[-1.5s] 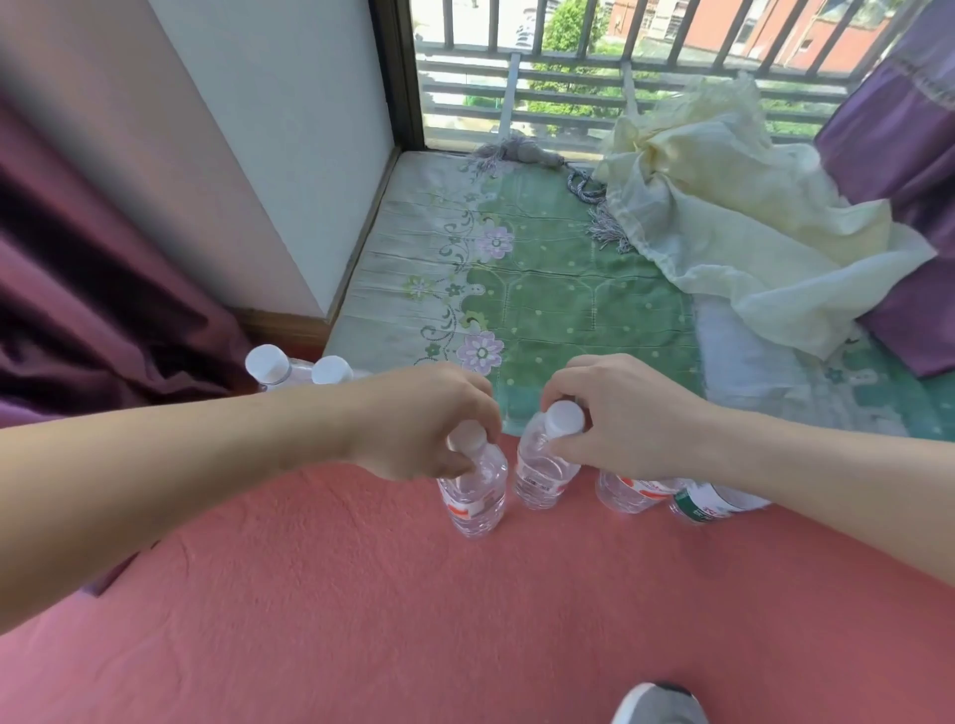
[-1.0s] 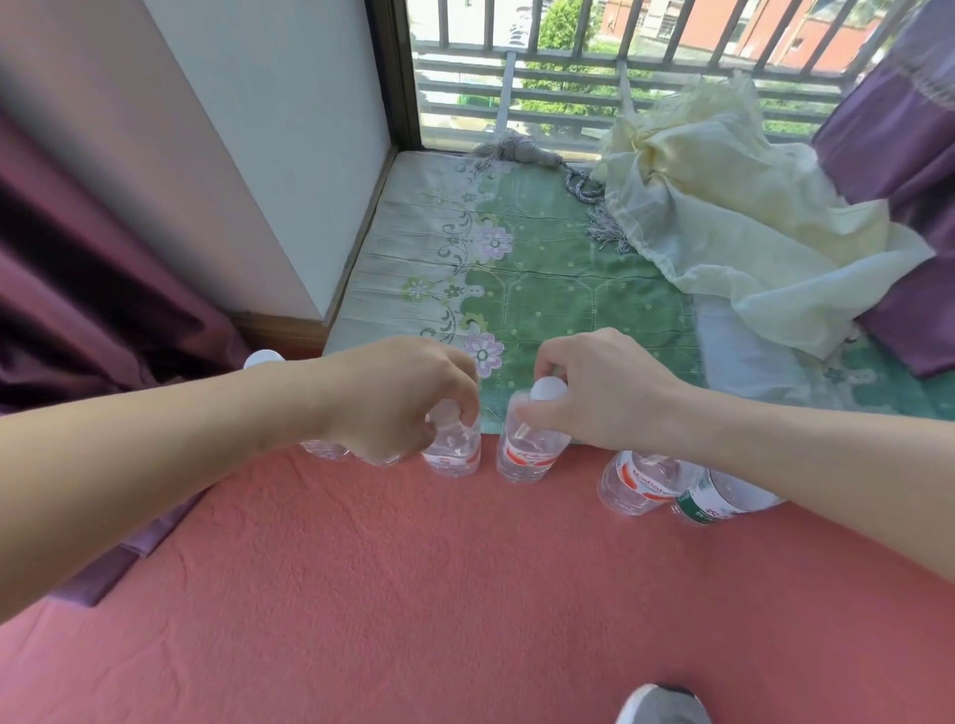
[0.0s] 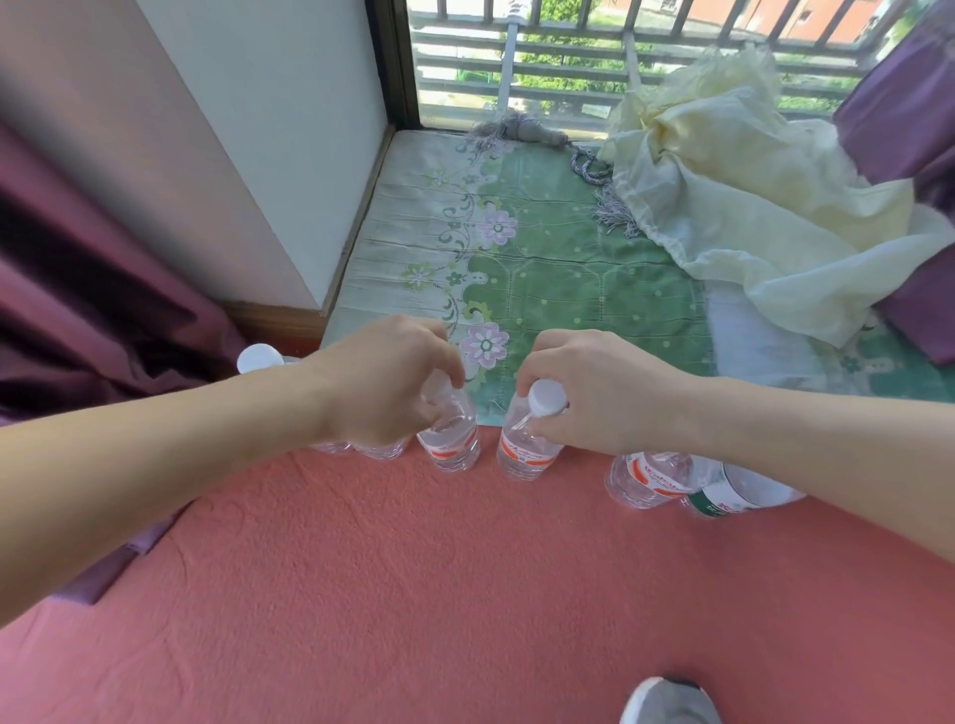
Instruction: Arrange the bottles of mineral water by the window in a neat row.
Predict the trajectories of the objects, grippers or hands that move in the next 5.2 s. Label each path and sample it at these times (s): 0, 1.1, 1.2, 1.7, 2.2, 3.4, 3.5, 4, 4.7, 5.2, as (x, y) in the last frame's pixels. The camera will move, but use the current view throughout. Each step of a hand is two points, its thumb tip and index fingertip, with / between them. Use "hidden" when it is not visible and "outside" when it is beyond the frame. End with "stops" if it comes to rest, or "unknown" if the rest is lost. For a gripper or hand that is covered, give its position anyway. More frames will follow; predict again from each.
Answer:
clear water bottle with white cap and red label: (446, 427) (435, 427) (439, 429) (439, 430) (433, 424) (427, 423) (427, 423) (426, 421) (429, 418) (425, 442)
clear water bottle with white cap and red label: (531, 433) (504, 422) (504, 422) (504, 422) (506, 422) (485, 423) (485, 422) (483, 422) (487, 425) (484, 447)
left hand: (441, 398)/(467, 383) (422, 402)/(452, 387) (425, 407)/(457, 391) (445, 396)/(452, 381) (443, 405)/(440, 366) (400, 391)/(449, 387) (400, 392)/(447, 387) (400, 391)/(443, 378) (427, 412)/(450, 344) (461, 315)/(456, 238)
right hand: (532, 417)/(519, 395) (501, 407)/(484, 388) (500, 403)/(480, 387) (500, 404)/(483, 388) (504, 405)/(485, 387) (480, 404)/(459, 387) (475, 404)/(455, 386) (471, 403)/(452, 381) (459, 412)/(449, 360) (506, 341)/(524, 260)

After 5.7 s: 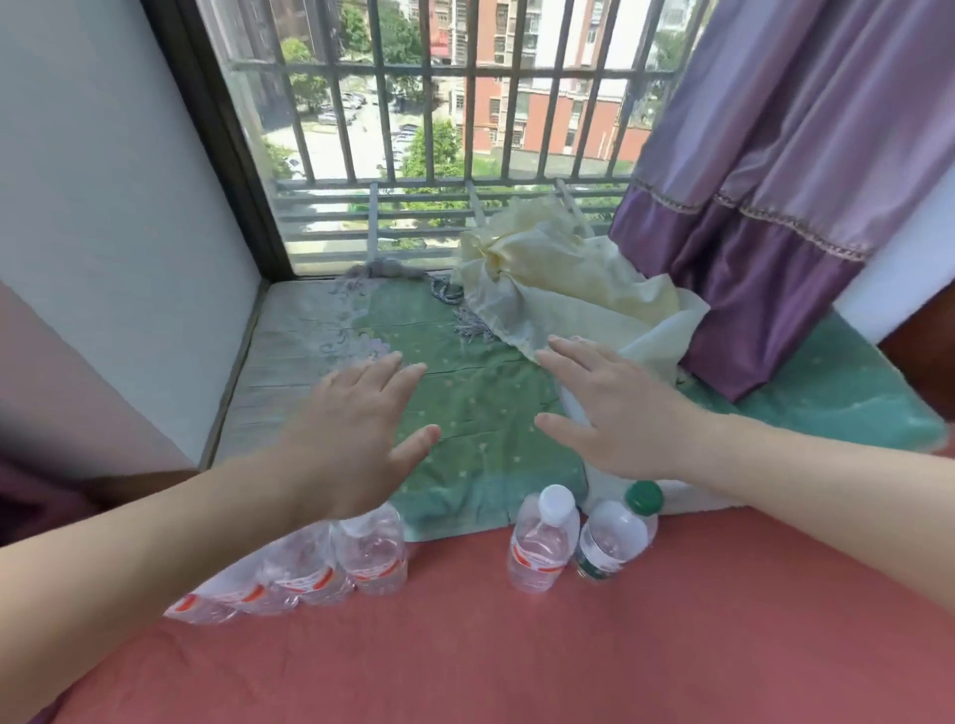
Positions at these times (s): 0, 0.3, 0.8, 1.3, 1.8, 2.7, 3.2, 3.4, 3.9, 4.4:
clear water bottle with white cap and red label: (543, 540) (543, 540) (544, 544) (507, 536) (447, 546) (438, 541) stops
clear water bottle with green cap and green label: (616, 533) (616, 533) (613, 532) (572, 523) (518, 526) (496, 523) stops
left hand: (439, 424)/(422, 353) (562, 470)/(541, 406) (581, 524)/(571, 504) (524, 522)/(535, 501) (419, 518)/(463, 529) (448, 519)/(455, 492) (436, 520)/(452, 490) stops
right hand: (535, 412)/(536, 344) (610, 466)/(603, 399) (639, 519)/(620, 492) (596, 505)/(578, 485) (526, 508)/(516, 486) (493, 501)/(481, 477) (481, 503)/(474, 482) (480, 503)/(471, 481) (486, 507)/(471, 482) (488, 509)/(475, 485)

